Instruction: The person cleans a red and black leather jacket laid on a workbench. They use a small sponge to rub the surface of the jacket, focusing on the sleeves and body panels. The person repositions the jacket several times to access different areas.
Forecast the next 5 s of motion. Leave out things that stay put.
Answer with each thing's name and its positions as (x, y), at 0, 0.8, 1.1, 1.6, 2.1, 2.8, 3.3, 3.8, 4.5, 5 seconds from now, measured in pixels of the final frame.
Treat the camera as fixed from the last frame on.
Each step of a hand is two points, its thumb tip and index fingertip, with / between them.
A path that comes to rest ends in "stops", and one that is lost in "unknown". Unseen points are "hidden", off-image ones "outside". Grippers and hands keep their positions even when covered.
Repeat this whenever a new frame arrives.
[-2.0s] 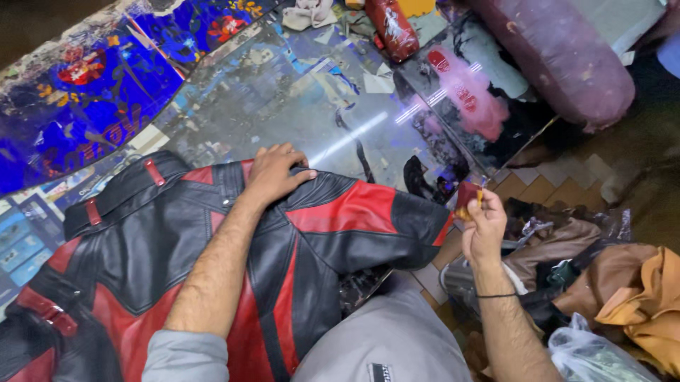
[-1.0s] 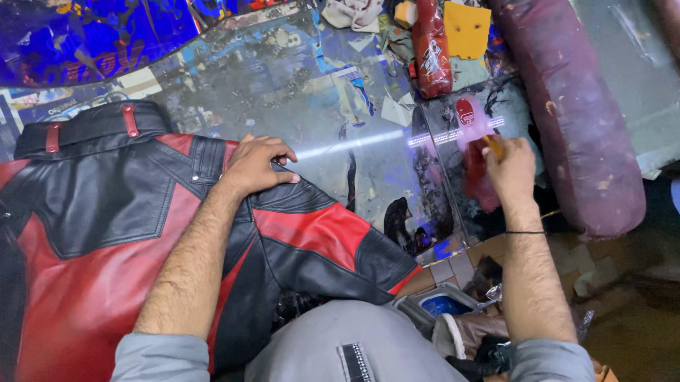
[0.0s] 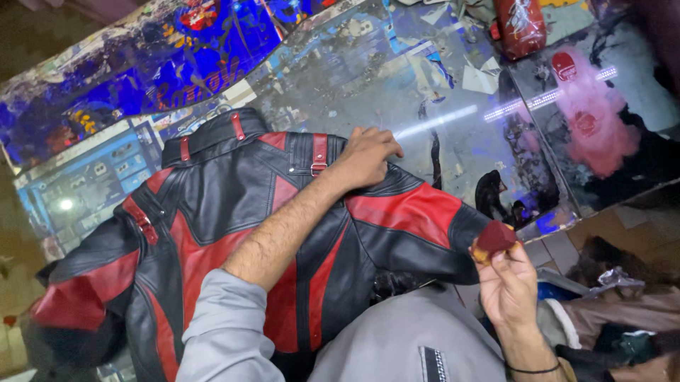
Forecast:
red and black leather jacket: (255, 233) (243, 231) (240, 225) (240, 219) (239, 214) (239, 216) (240, 218) stops
small red-stained yellow sponge: (493, 241) (464, 238) (437, 206) (429, 191) (418, 193) (429, 188) (452, 188) (443, 225) (416, 195) (420, 207)
left hand: (389, 168)/(398, 157) (427, 176)/(419, 185) (428, 175)/(422, 186) (425, 174)/(422, 187) (424, 172)/(421, 186) (424, 174)/(423, 187) (426, 174)/(423, 187) (416, 186)/(424, 172) (426, 177)/(424, 178) (426, 176)/(422, 177)
right hand: (499, 251)/(501, 227) (463, 247)/(481, 229) (432, 215)/(446, 203) (422, 195)/(426, 189) (419, 195)/(422, 188) (429, 189)/(433, 182) (446, 193)/(455, 187) (435, 230)/(455, 220) (425, 211)/(421, 198) (422, 212)/(423, 201)

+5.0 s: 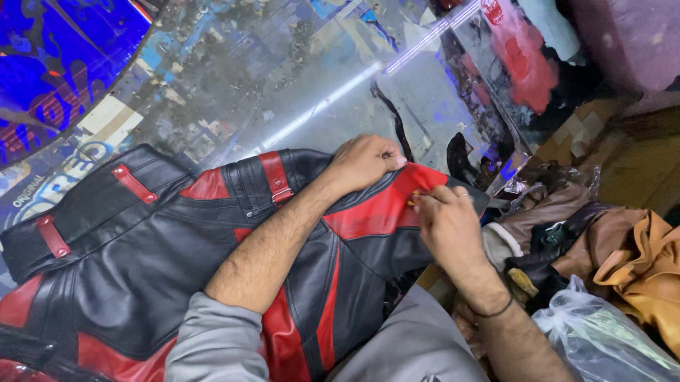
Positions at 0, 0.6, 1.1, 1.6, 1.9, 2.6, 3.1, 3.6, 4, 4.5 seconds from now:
red and black leather jacket: (197, 297) (199, 293) (218, 260) (219, 254) (217, 263) (207, 298) (232, 268) (237, 261) (213, 288) (208, 303)
small red-stained yellow sponge: (415, 199) (509, 163) (526, 8) (530, 30) (530, 58) (501, 199) (488, 257) (524, 235) (538, 248) (509, 197)
right hand: (418, 204)/(416, 192) (501, 173)/(513, 155) (524, 14)/outside (529, 34)/(536, 17) (530, 63)/(533, 57) (521, 204)/(513, 187) (504, 261)/(496, 251) (534, 243)/(530, 230) (546, 259)/(537, 241) (526, 212)/(517, 189)

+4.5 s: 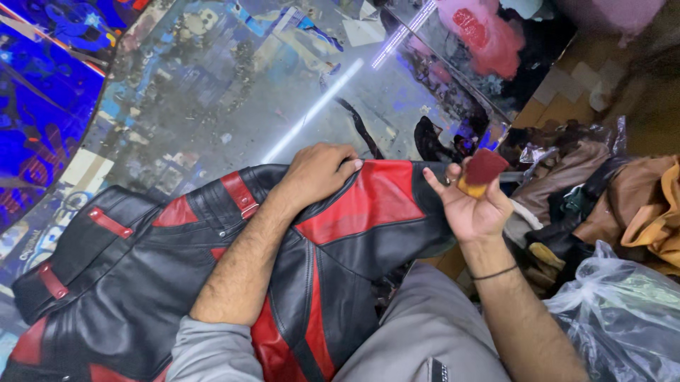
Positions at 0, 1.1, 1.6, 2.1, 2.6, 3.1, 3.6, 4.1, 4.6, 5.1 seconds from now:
red and black leather jacket: (191, 324) (215, 325) (213, 318) (216, 320) (221, 312) (222, 310) (222, 313) (216, 325) (222, 320) (215, 327)
small red-stained yellow sponge: (480, 173) (459, 179) (428, 216) (388, 221) (387, 216) (398, 213) (388, 207) (430, 203) (388, 198) (419, 196)
left hand: (359, 164)/(355, 162) (440, 308)/(438, 264) (418, 305)/(413, 260) (418, 302)/(411, 258) (415, 300)/(412, 257) (413, 299)/(411, 257) (413, 301)/(411, 258) (417, 314)/(414, 277) (371, 176)/(368, 154) (372, 177)/(366, 153)
right hand: (499, 186)/(487, 163) (481, 186)/(476, 163) (431, 223)/(431, 209) (403, 216)/(391, 215) (398, 219)/(388, 216) (403, 220)/(396, 218) (393, 213)/(387, 206) (421, 204)/(424, 195) (395, 203)/(390, 196) (410, 199)/(417, 184)

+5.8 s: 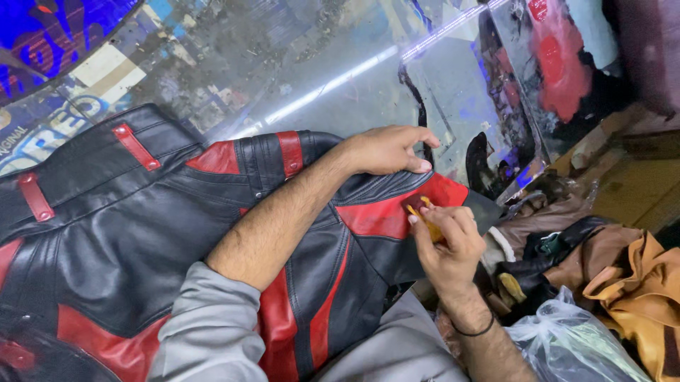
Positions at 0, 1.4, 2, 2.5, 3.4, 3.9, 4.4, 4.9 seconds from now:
red and black leather jacket: (197, 281) (196, 281) (199, 287) (204, 284) (209, 297) (208, 295) stops
small red-stained yellow sponge: (422, 213) (431, 223) (438, 226) (460, 243) (446, 242) (421, 234) (404, 233) (423, 245)
left hand: (428, 170)/(436, 145) (413, 187)/(429, 157) (421, 174)/(431, 155) (403, 178)/(397, 166) (367, 207)/(377, 176) (367, 205)/(381, 180) (368, 197)/(381, 174) (369, 219)/(385, 180)
right hand: (419, 214)/(428, 209) (425, 227)/(438, 222) (433, 224)/(445, 220) (457, 245)/(468, 236) (442, 247)/(454, 235) (417, 236)/(430, 229) (395, 230)/(409, 232) (417, 243)/(431, 243)

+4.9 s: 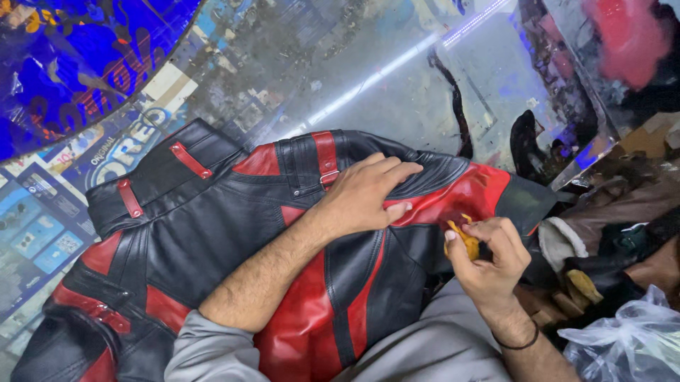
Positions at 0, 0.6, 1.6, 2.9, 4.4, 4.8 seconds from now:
small red-stained yellow sponge: (460, 233) (453, 222) (439, 213) (454, 228) (482, 229) (429, 203)
left hand: (401, 208)/(416, 168) (397, 192)/(411, 149) (399, 192)/(412, 150) (397, 196)/(389, 191) (394, 194)/(390, 197) (392, 194)/(389, 195)
right hand: (454, 232)/(469, 231) (445, 221)/(461, 220) (441, 205)/(455, 207) (450, 224)/(465, 226) (475, 225)/(491, 226) (434, 210)/(435, 209)

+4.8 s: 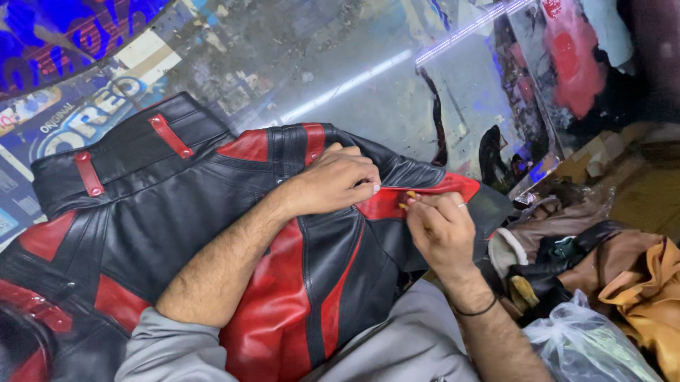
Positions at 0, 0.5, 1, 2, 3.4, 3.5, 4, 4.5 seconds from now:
red and black leather jacket: (223, 271) (223, 271) (222, 269) (221, 256) (221, 255) (222, 254) (227, 250) (233, 256)
small red-stained yellow sponge: (409, 201) (429, 211) (461, 221) (446, 221) (459, 217) (450, 233) (428, 239) (427, 236)
left hand: (374, 190)/(371, 191) (373, 188)/(369, 191) (374, 192)/(372, 191) (405, 148)/(388, 141) (406, 156)/(401, 129) (402, 156)/(396, 138) (379, 166)/(373, 156) (373, 220)/(362, 171)
right hand: (412, 208)/(415, 206) (421, 208)/(428, 205) (455, 220)/(463, 216) (444, 230)/(457, 216) (459, 223)/(468, 208) (453, 241)/(459, 224) (445, 248)/(444, 225) (445, 244)/(438, 222)

